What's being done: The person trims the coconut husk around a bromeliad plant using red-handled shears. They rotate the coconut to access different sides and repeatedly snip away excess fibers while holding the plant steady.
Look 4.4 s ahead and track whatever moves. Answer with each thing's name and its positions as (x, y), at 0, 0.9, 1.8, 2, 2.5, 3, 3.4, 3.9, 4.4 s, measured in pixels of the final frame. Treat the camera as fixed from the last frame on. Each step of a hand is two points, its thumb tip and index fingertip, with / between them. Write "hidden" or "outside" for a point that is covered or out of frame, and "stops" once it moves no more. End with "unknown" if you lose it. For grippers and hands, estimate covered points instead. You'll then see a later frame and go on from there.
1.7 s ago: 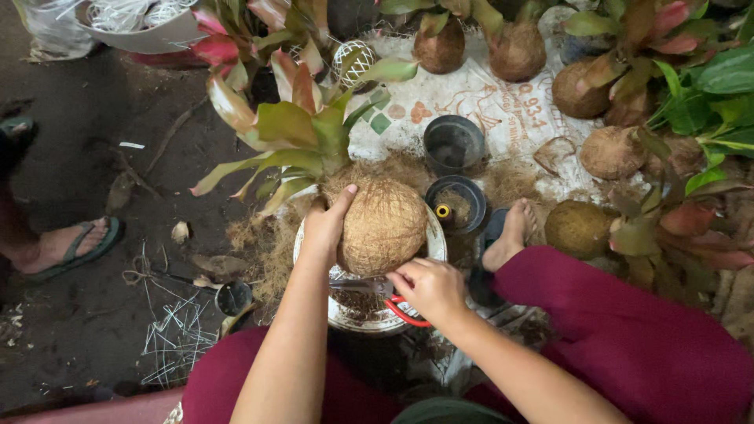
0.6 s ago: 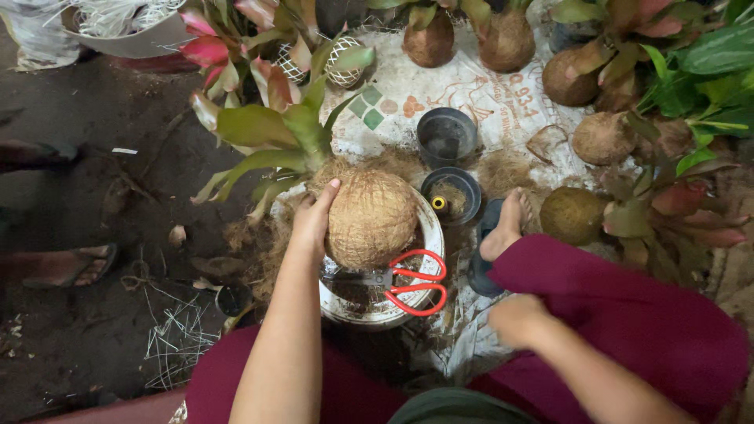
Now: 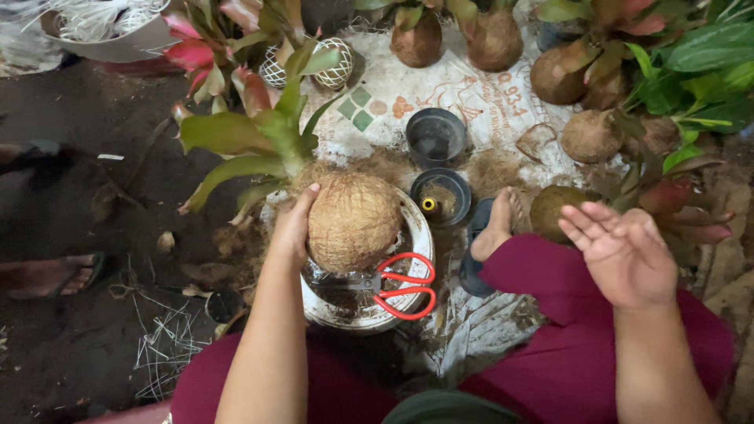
bromeliad in coconut fiber ball: (351, 219) (338, 222) (342, 225) (355, 227) (357, 222) (366, 237) (369, 245) (361, 226) (361, 227)
left hand: (316, 185)/(323, 191) (301, 191)/(307, 197) (307, 195)/(308, 203) (324, 202)/(311, 201) (303, 210)/(328, 200) (294, 213)/(327, 198) (281, 222)/(328, 205) (290, 207)/(328, 195) (295, 205)/(328, 194)
right hand: (633, 228)/(624, 236) (611, 75)/(609, 93) (428, 198)/(427, 162) (404, 196)/(391, 189) (399, 191)/(386, 186) (419, 188)/(387, 182) (412, 175)/(384, 171) (406, 178)/(385, 169) (404, 177)/(391, 166)

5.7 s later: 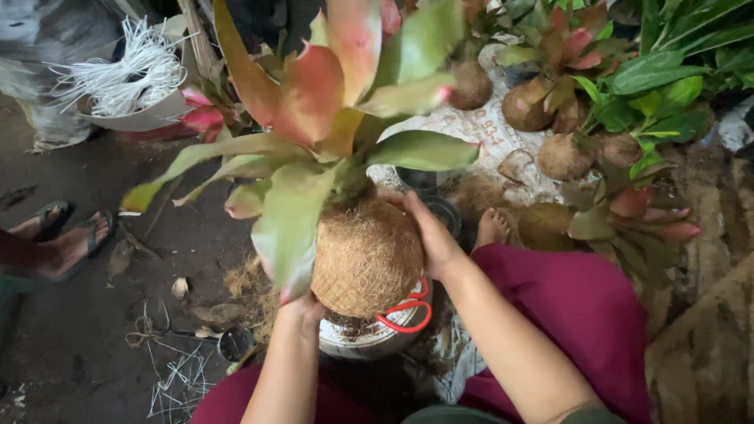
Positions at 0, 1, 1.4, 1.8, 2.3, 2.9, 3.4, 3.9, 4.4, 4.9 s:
bromeliad in coconut fiber ball: (365, 251) (364, 258) (361, 231) (365, 247) (369, 247) (360, 250) (352, 254) (362, 253) stops
left hand: (313, 235)/(331, 228) (280, 232)/(314, 224) (299, 241)/(316, 219) (304, 245)/(338, 227) (299, 239)/(332, 227) (299, 234)/(309, 228) (281, 239)/(300, 226) (303, 237)/(318, 218) (325, 237)/(320, 215) (303, 243)/(317, 224)
right hand: (409, 197)/(378, 199) (398, 213)/(368, 222) (413, 200)/(380, 199) (415, 190)/(379, 199) (419, 190)/(389, 189) (402, 200)/(376, 197) (393, 206)/(374, 197) (406, 197)/(385, 194) (406, 198)/(383, 207) (398, 203)/(378, 194)

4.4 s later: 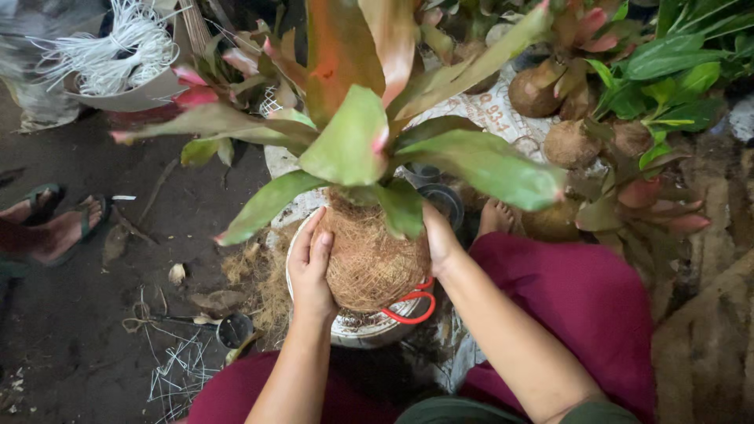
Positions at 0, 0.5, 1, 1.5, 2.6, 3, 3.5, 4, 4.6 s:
bromeliad in coconut fiber ball: (372, 253) (372, 256) (364, 242) (369, 247) (359, 240) (359, 241) (351, 246) (356, 249) (363, 252)
left hand: (329, 235)/(324, 213) (307, 242)/(321, 221) (304, 218)/(315, 210) (300, 227)/(327, 217) (382, 258)/(310, 232) (379, 261)/(311, 233) (396, 272)/(323, 252) (325, 272)/(328, 270) (311, 253)/(308, 244)
right hand: (413, 196)/(389, 205) (405, 201)/(384, 191) (394, 191)/(380, 186) (360, 209)/(358, 193) (381, 249)/(382, 232) (373, 253)/(370, 224) (377, 197)/(375, 182) (370, 196)/(362, 190) (387, 208)/(385, 199)

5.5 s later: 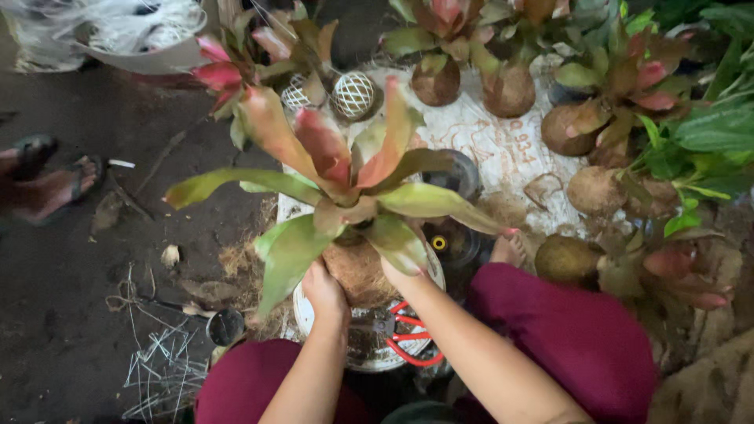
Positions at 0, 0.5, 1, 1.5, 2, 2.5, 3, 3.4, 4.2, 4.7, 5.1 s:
bromeliad in coconut fiber ball: (359, 261) (369, 261) (372, 253) (367, 247) (367, 245) (374, 248) (364, 250) (362, 247) (368, 250) (376, 250) (372, 266)
left hand: (316, 253)/(327, 242) (323, 256)/(317, 247) (383, 272)/(350, 252) (377, 263)/(332, 238) (381, 259)/(333, 232) (394, 281)/(343, 258) (313, 289)/(322, 274) (319, 280)/(335, 260) (318, 252)/(329, 241) (358, 247)/(340, 225) (327, 244)/(324, 231)
right hand: (376, 231)/(385, 219) (391, 226)/(392, 220) (396, 248)/(394, 237) (382, 259)/(389, 233) (367, 274)/(393, 232) (384, 270)/(403, 240) (369, 264)/(407, 220) (375, 258)/(403, 216) (397, 262)/(406, 238) (370, 253)/(375, 224) (380, 259)/(384, 217)

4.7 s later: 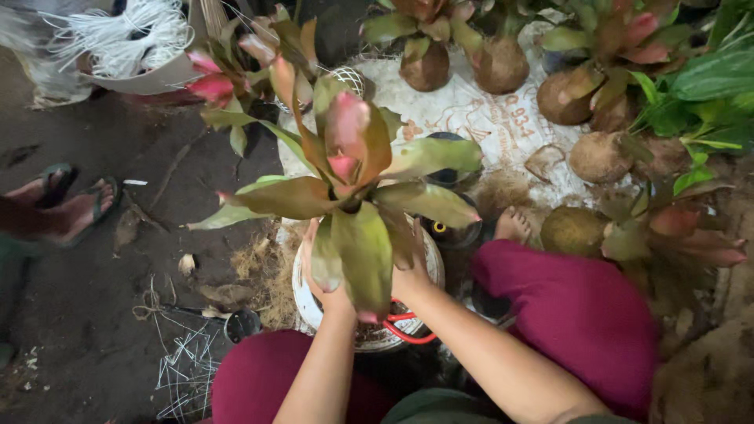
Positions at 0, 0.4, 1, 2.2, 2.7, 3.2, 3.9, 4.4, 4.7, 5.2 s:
bromeliad in coconut fiber ball: (363, 241) (364, 258) (365, 255) (353, 243) (367, 240) (352, 227) (359, 224) (356, 230) (361, 230) (389, 239)
left hand: (346, 241)/(326, 221) (318, 241)/(315, 229) (316, 248)/(323, 238) (323, 243)/(331, 228) (360, 242)/(327, 223) (341, 206)/(335, 200) (343, 207)/(331, 202) (309, 251)/(337, 235) (299, 247)/(334, 224) (309, 251)/(337, 225)
right hand: (357, 245)/(358, 216) (369, 250)/(370, 208) (381, 241)/(396, 212) (345, 264)/(353, 219) (377, 242)/(384, 205) (359, 253)/(357, 215) (391, 223)/(392, 201) (386, 205)/(384, 195) (408, 202)/(406, 190) (427, 184)/(389, 194)

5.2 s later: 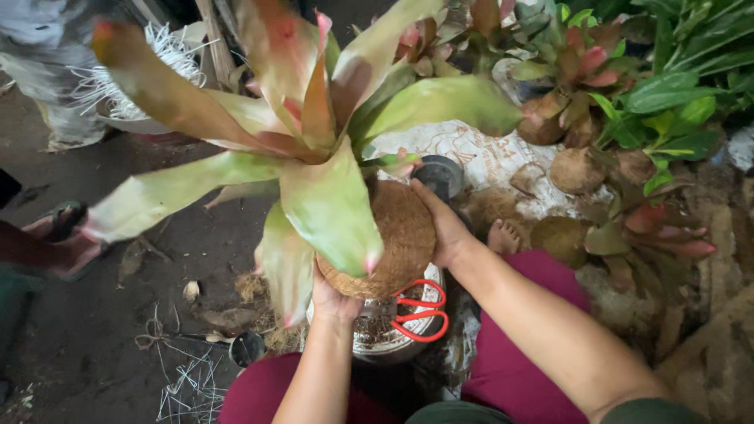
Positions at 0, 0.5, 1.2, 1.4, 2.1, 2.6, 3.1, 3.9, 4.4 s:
bromeliad in coconut fiber ball: (383, 233) (364, 234) (365, 226) (357, 227) (351, 242) (344, 235) (345, 234) (343, 229) (347, 227)
red-handled shears: (401, 310) (401, 310) (401, 310) (401, 310) (401, 310) (401, 310) (401, 310) (405, 308) (485, 225)
left hand: (313, 246)/(337, 225) (314, 240)/(340, 224) (297, 242)/(325, 218) (293, 249)/(325, 224) (284, 249)/(326, 222) (280, 253)/(323, 220) (278, 252)/(318, 219) (275, 253)/(316, 220) (275, 256)/(315, 225)
right hand: (413, 182)/(381, 193) (402, 180)/(370, 195) (411, 194)/(380, 193) (406, 183)/(375, 191) (404, 198)/(377, 189) (411, 190)/(378, 187) (403, 221)/(399, 204) (422, 318)/(415, 294) (475, 248)/(503, 214)

